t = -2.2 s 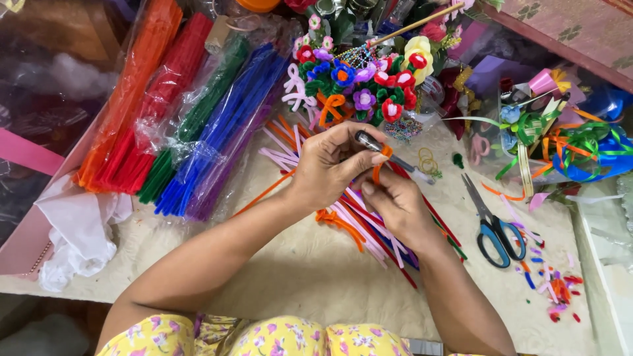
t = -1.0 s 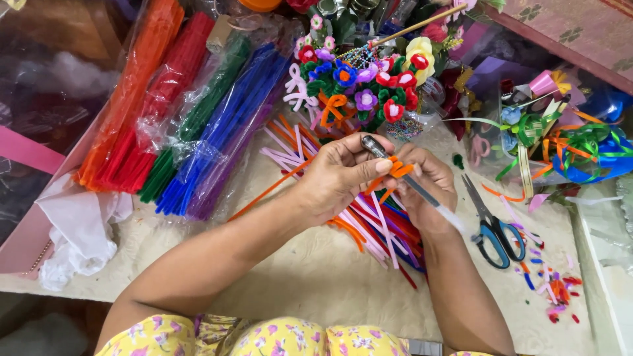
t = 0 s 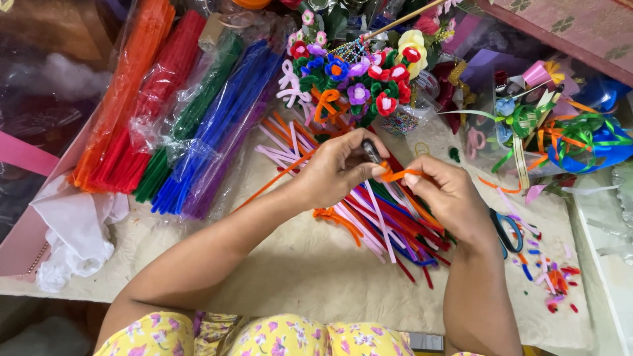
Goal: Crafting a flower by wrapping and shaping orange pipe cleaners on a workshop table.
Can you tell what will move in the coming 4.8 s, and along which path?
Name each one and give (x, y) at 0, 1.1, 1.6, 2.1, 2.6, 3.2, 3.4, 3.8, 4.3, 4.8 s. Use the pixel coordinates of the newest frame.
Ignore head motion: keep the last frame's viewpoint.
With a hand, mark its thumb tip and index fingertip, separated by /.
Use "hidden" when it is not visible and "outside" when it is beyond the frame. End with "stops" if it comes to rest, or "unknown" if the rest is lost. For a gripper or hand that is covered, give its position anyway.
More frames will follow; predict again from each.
orange pipe cleaner: (392, 176) (390, 183) (385, 149) (384, 147) (386, 152) (392, 155) (397, 169) (367, 181) (351, 187) (371, 167)
clear ballpoint pen: (389, 178) (394, 192) (399, 155) (401, 150) (399, 154) (401, 151) (402, 162) (376, 188) (347, 201) (390, 160)
left hand: (383, 167)/(386, 151) (381, 173)/(386, 161) (375, 146)/(370, 128) (373, 148)/(366, 131) (380, 154)/(371, 140) (383, 163)/(375, 155) (399, 188)/(403, 163) (374, 191)/(374, 179) (358, 173)/(358, 145) (353, 186)/(355, 175)
right hand: (409, 180)/(403, 184) (404, 181)/(404, 196) (392, 165)/(377, 170) (393, 161)/(388, 157) (390, 162)/(392, 158) (385, 166)/(379, 169) (399, 189)/(395, 178) (377, 196)/(360, 187) (364, 188)/(362, 193) (381, 172)/(374, 178)

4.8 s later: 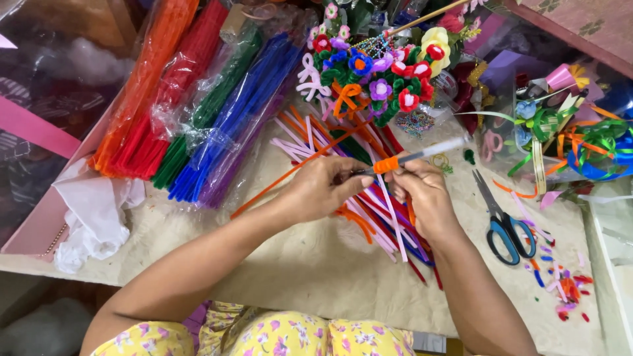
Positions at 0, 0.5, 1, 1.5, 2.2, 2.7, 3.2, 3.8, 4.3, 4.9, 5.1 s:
orange pipe cleaner: (387, 165) (377, 165) (382, 164) (382, 163) (376, 164) (401, 148) (415, 153) (372, 153) (379, 173) (373, 130) (370, 127)
clear ballpoint pen: (408, 158) (396, 152) (401, 153) (400, 154) (394, 157) (388, 152) (347, 164) hidden hidden (342, 161) (342, 161)
left hand: (368, 183)/(370, 172) (359, 185)/(360, 167) (363, 175)/(374, 161) (358, 177)/(373, 159) (357, 175)/(365, 162) (354, 170)/(370, 155) (330, 173)/(334, 155) (367, 164)/(384, 140) (373, 159)/(374, 151) (362, 117)/(365, 115) (356, 112)/(358, 113)
right hand: (396, 170)/(389, 176) (382, 169)/(376, 177) (386, 172)/(380, 176) (390, 171)/(381, 171) (383, 170)/(369, 168) (407, 161)/(396, 158) (425, 163)/(412, 161) (386, 164)/(376, 154) (380, 171)/(364, 159) (406, 146)/(402, 136) (410, 168)/(399, 139)

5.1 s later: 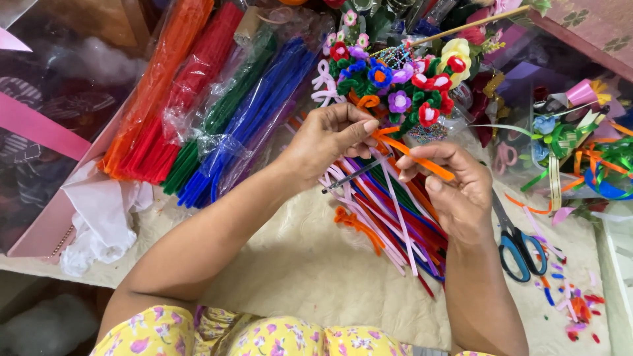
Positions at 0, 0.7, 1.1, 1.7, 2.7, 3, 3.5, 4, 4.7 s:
orange pipe cleaner: (388, 139) (402, 155) (404, 161) (407, 160) (408, 150) (406, 157) (411, 178) (411, 176) (403, 172)
left hand: (374, 124)/(376, 124) (392, 145)/(398, 139) (398, 155)/(398, 145) (404, 156)/(404, 150) (405, 157)/(403, 144) (400, 155)/(399, 143) (399, 181)/(404, 170) (397, 180)/(395, 178) (393, 170)/(397, 169)
right hand: (429, 183)/(417, 152) (401, 186)/(391, 189) (397, 174)/(403, 190) (403, 171)/(410, 196) (401, 163)/(397, 168) (443, 154)/(447, 146) (422, 167)/(421, 179) (482, 167)/(480, 172) (409, 174)/(408, 169)

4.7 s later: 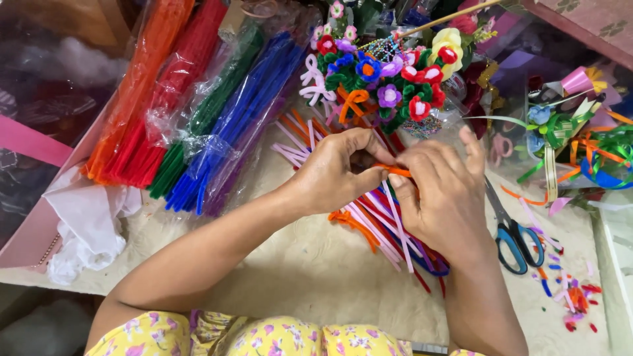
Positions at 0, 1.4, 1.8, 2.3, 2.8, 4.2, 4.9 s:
orange pipe cleaner: (396, 170) (388, 156) (387, 148) (399, 157) (401, 164) (395, 160) (393, 155)
left hand: (385, 168)/(389, 167) (395, 167)/(396, 154) (394, 158)/(391, 152) (393, 159)/(403, 149) (399, 168)/(407, 151) (386, 162)/(394, 154) (384, 159)/(389, 149)
right hand: (402, 171)/(400, 166) (389, 172)/(378, 154) (412, 162)/(397, 150) (404, 165)/(392, 171) (408, 173)/(394, 171) (408, 164)/(398, 167) (402, 160)/(396, 162)

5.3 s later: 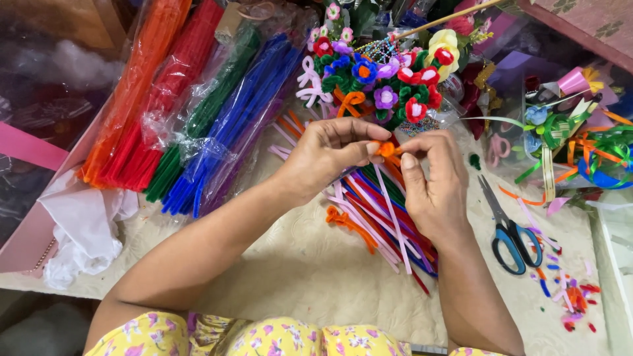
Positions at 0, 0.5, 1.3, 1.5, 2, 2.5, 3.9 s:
orange pipe cleaner: (388, 150) (387, 151) (386, 176) (380, 194) (384, 177) (379, 191) (394, 179)
left hand: (379, 147)/(389, 134) (382, 153)/(390, 137) (384, 167)/(392, 162) (380, 188)/(382, 181) (391, 170)/(392, 168) (385, 179)/(382, 179) (391, 168)/(403, 161)
right hand: (411, 150)/(404, 144) (398, 159)/(396, 162) (391, 175)/(389, 196) (387, 185)/(384, 201) (396, 171)/(394, 189) (393, 180)/(386, 192) (409, 163)/(396, 173)

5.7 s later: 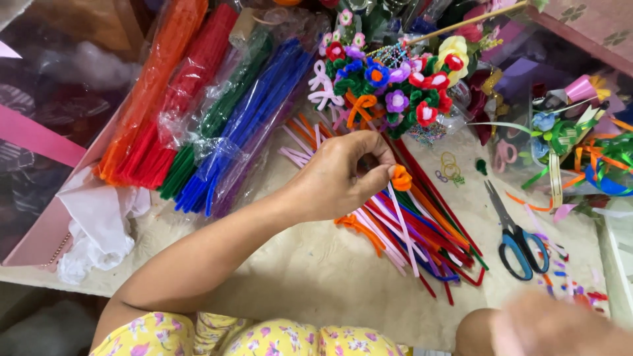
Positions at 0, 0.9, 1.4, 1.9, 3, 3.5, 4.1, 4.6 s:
orange pipe cleaner: (401, 178) (410, 176) (418, 182) (418, 179) (421, 175) (429, 174) (423, 180) (411, 185)
left hand: (392, 168)/(384, 175) (398, 168)/(398, 171) (404, 174)/(405, 177) (407, 169)/(420, 161) (411, 168)/(419, 162) (420, 174)/(429, 163) (417, 171)/(414, 173) (404, 172)/(402, 180)
right hand: (545, 332)/(539, 322) (595, 333)/(583, 321) (589, 288)/(566, 266) (420, 183)/(414, 181) (420, 173)/(410, 183) (431, 172)/(421, 183) (421, 176)/(413, 178) (415, 178)/(410, 184)

